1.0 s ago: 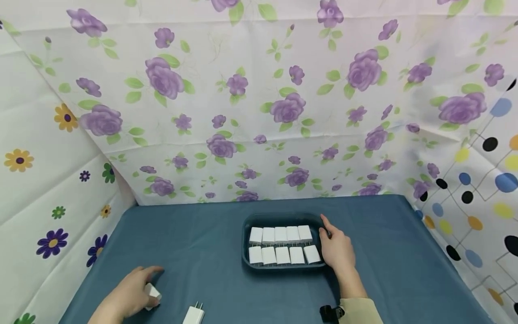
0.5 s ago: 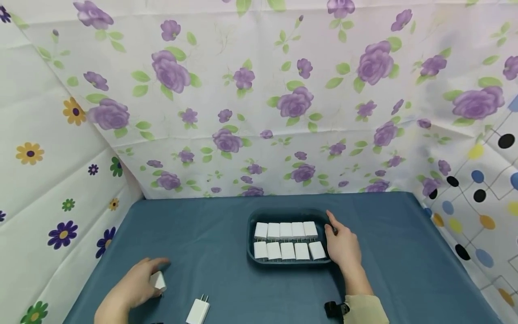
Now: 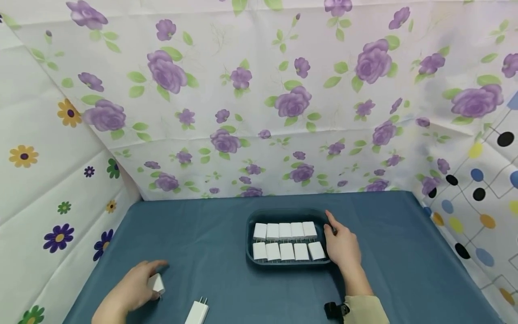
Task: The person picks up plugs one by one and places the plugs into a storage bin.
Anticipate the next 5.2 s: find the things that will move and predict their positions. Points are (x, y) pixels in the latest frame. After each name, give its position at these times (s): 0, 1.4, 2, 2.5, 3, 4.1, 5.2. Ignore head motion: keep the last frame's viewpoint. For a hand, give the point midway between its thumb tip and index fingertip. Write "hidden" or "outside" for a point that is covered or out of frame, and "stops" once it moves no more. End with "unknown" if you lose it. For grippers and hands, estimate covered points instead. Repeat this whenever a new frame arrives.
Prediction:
white plug: (156, 284) (176, 270) (201, 258) (235, 236) (261, 229) stops
left hand: (164, 276) (182, 267) (205, 256) (236, 234) (260, 226) (265, 220) (210, 309)

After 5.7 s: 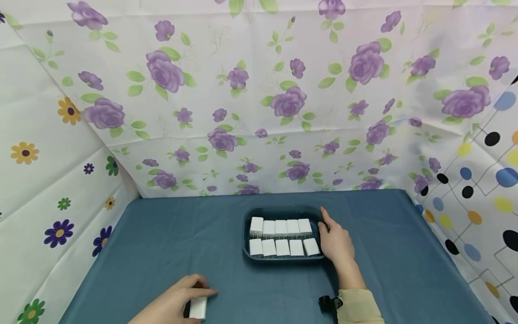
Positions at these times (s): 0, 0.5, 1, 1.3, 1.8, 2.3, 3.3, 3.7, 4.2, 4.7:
white plug: (198, 307) (197, 311) (201, 309) (202, 307) (204, 298) (218, 270) hidden hidden hidden (270, 223)
left hand: (212, 304) (206, 311) (207, 310) (208, 307) (213, 296) (226, 263) (273, 218) (271, 222) (268, 223) (268, 215)

